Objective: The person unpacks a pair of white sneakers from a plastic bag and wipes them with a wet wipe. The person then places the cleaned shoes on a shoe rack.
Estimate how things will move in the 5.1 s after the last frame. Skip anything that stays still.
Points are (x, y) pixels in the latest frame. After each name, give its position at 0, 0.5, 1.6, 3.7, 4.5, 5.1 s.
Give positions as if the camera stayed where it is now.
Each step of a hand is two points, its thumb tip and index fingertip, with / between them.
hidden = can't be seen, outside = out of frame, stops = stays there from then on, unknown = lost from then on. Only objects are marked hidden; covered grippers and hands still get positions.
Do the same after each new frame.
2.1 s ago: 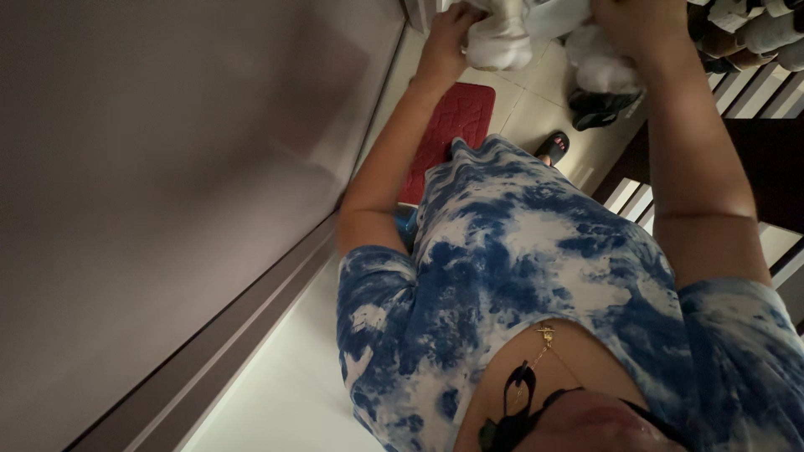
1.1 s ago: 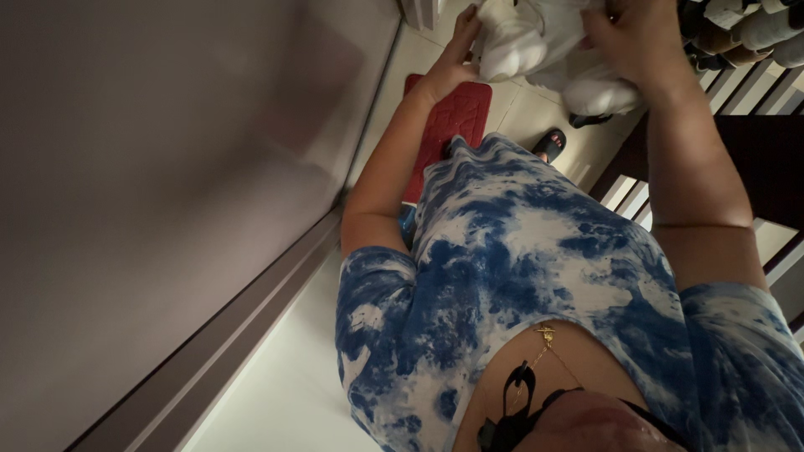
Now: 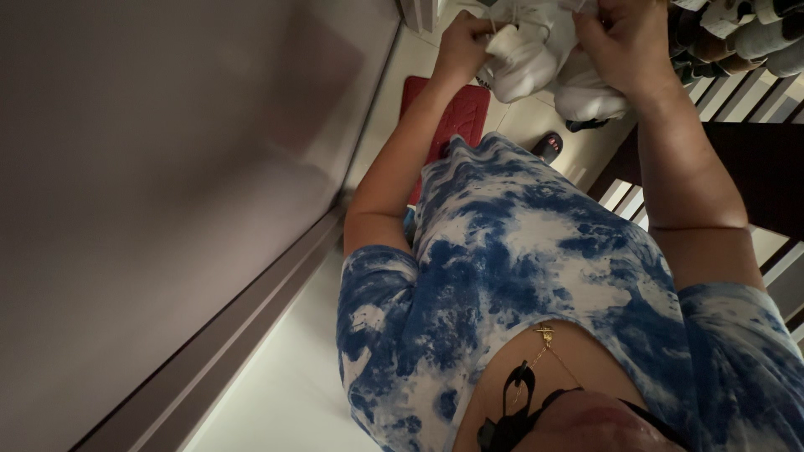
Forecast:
white sneaker: (520, 56) (518, 49) (514, 24) hidden hidden hidden
white sneaker: (587, 92) (591, 89) (604, 80) outside (527, 1) (528, 3)
translucent white plastic bag: (550, 31) (553, 30) (548, 37) hidden (417, 41) (443, 39)
left hand: (495, 40)/(500, 22) (492, 36)/outside (499, 50)/outside unknown
right hand: (586, 20)/(580, 23) (596, 12)/(588, 10) (604, 7)/outside outside (560, 30)/(538, 31) (526, 47)/(509, 36)

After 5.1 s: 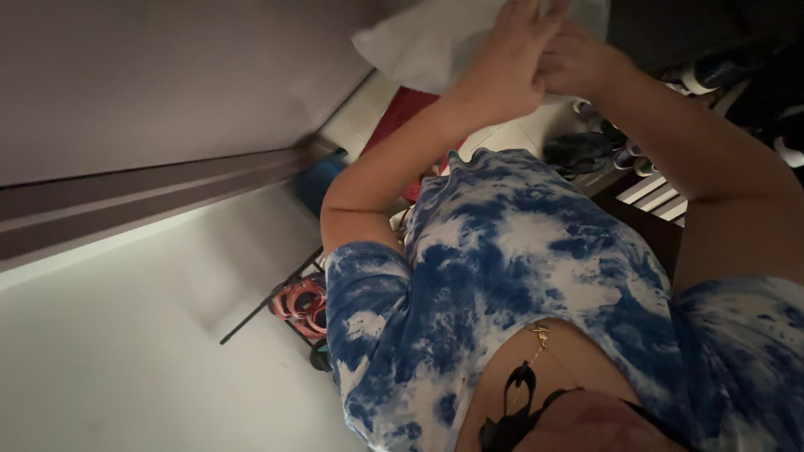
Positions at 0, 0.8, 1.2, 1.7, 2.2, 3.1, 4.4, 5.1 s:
white sneaker: hidden hidden (504, 16) (534, 30) hidden hidden hidden hidden
white sneaker: (544, 36) (544, 37) (548, 25) (590, 39) hidden hidden hidden hidden
translucent white plastic bag: (452, 44) (554, 36) (543, 40) (557, 60) (565, 89) (580, 102) (622, 87) (634, 86)
left hand: (532, 71)/(558, 6) (508, 51)/outside (488, 46)/outside (460, 13)/outside (620, 83)/(634, 56) (638, 96)/(639, 75) (599, 74)/(599, 62) (515, 47)/(516, 34)
right hand: (529, 75)/(516, 61) (588, 86)/(630, 7) (591, 45)/(598, 42) (643, 49)/(643, 50) (625, 85)/(626, 85) (632, 94)/(640, 91) (700, 77)/(707, 78) (772, 93)/(770, 88)

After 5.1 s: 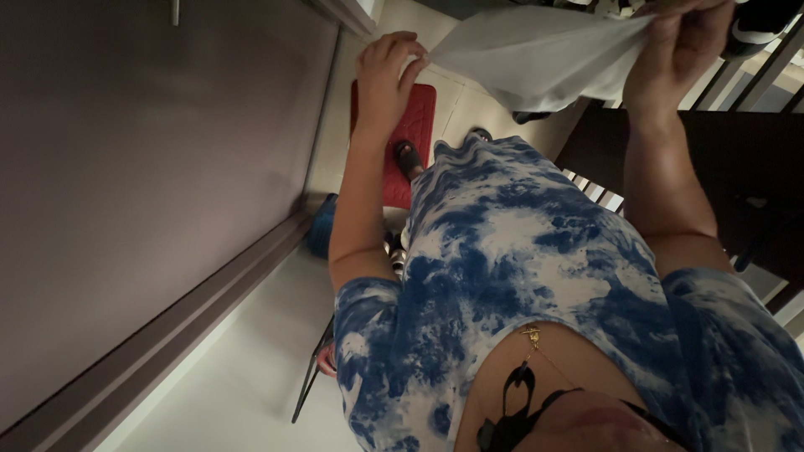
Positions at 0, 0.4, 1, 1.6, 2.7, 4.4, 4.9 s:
translucent white plastic bag: (540, 56) (516, 83) (485, 73) (531, 71) outside outside outside
left hand: (424, 63)/(419, 52) (496, 117)/(488, 42) (430, 68)/(426, 57) (458, 86)/(468, 89) (498, 28)/(502, 24) (469, 35)/(466, 29) (410, 60)/(405, 46)
right hand: (662, 17)/(660, 12) (530, 68)/(538, 61) (543, 107)/(555, 98) (558, 94)/(524, 97) outside unknown

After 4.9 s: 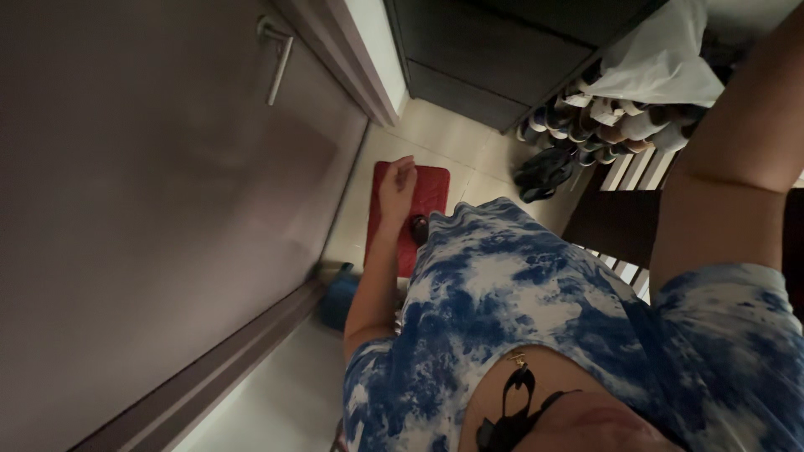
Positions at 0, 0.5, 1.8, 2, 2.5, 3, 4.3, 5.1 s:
white and orange wet wipe pack: hidden hidden (518, 167) (520, 169) (529, 175) (531, 178) (563, 146) hidden
white wet wipe: hidden hidden hidden hidden hidden (505, 162) hidden (445, 170)
left hand: (413, 171)/(410, 160) (394, 183)/(392, 171) (497, 160)/(499, 157) (499, 160)/(501, 157) (515, 165)/(505, 163) (495, 163)/(494, 155) (511, 223)/(510, 146) (438, 178)/(444, 147)

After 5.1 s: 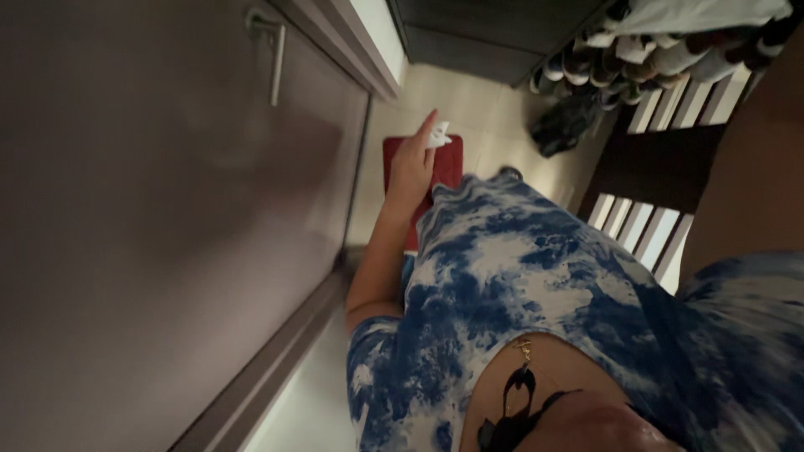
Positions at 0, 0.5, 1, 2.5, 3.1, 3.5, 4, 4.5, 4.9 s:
white wet wipe: (438, 134) (475, 160) (496, 145) hidden (606, 148) (507, 162) (493, 171) (531, 161) (567, 130)
left hand: (433, 145)/(432, 110) (468, 146)/(466, 133) (465, 158)/(465, 145) (455, 172)/(450, 156) (476, 176)/(474, 162) (501, 176)/(493, 145) (475, 168)/(474, 149) (459, 151)/(462, 148) (542, 108)/(541, 102)

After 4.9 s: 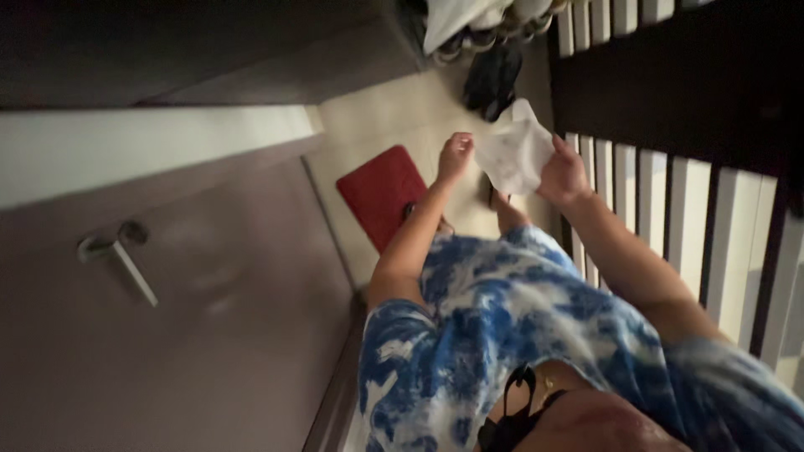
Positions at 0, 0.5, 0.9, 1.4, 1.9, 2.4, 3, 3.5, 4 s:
white wet wipe: (513, 151) (566, 89) (571, 107) (563, 109) (576, 121) (475, 147) (416, 189) (389, 193) (410, 106)
tan sneaker with white laces: hidden hidden hidden (520, 23) (501, 95) (431, 165) (417, 170) (397, 203) (418, 200)
left hand: (479, 132)/(475, 125) (530, 19)/outside outside (536, 38)/(529, 21) (505, 133)/(492, 119) (457, 208)/(437, 213) (444, 225)/(426, 210) (435, 235)/(405, 244) (451, 250)/(424, 256)
right hand: (559, 138)/(521, 131) (619, 69)/(569, 67) (621, 90)/(576, 92) (607, 92)/(565, 91) (594, 122)/(569, 119) (472, 158)/(453, 141) (438, 205)/(431, 188) (414, 213)/(397, 195) (405, 110)/(409, 112)

